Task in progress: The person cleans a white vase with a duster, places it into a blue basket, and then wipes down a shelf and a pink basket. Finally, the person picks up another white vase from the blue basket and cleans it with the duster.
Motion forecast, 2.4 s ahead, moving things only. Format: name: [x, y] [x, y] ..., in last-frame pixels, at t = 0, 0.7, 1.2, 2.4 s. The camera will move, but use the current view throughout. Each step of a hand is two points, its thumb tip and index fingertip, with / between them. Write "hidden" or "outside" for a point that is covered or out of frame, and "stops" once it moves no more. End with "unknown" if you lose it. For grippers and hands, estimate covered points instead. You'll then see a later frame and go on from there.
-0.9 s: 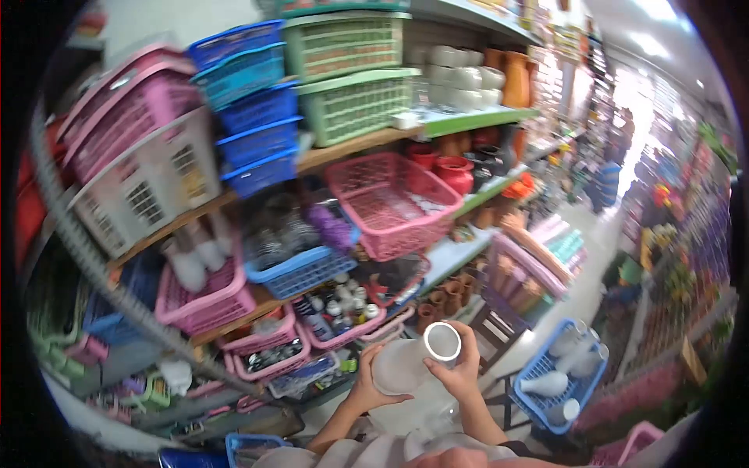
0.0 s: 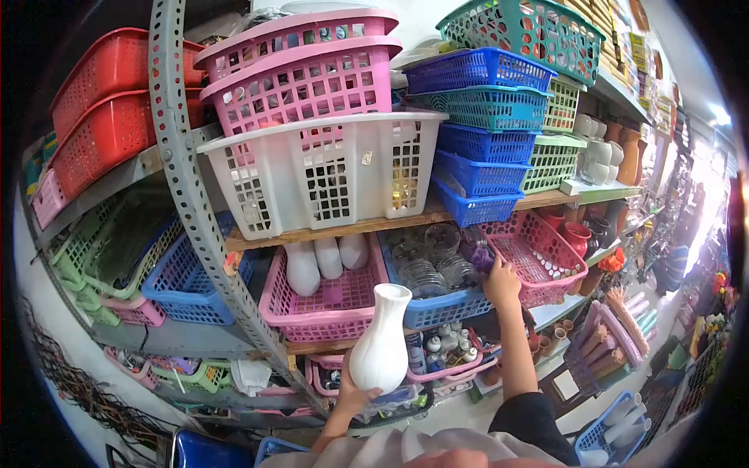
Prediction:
white ceramic vase: [382, 346] [376, 335] [409, 357] [441, 384]
brown and purple feather duster: [477, 250] [477, 294] [437, 409] [487, 363]
left hand: [385, 389]/[357, 346] [362, 367]/[362, 344] [387, 385]/[402, 373] [457, 412]/[412, 388]
right hand: [483, 275]/[499, 259] [510, 364]/[517, 344] [511, 406]/[503, 396] [533, 411]/[528, 402]

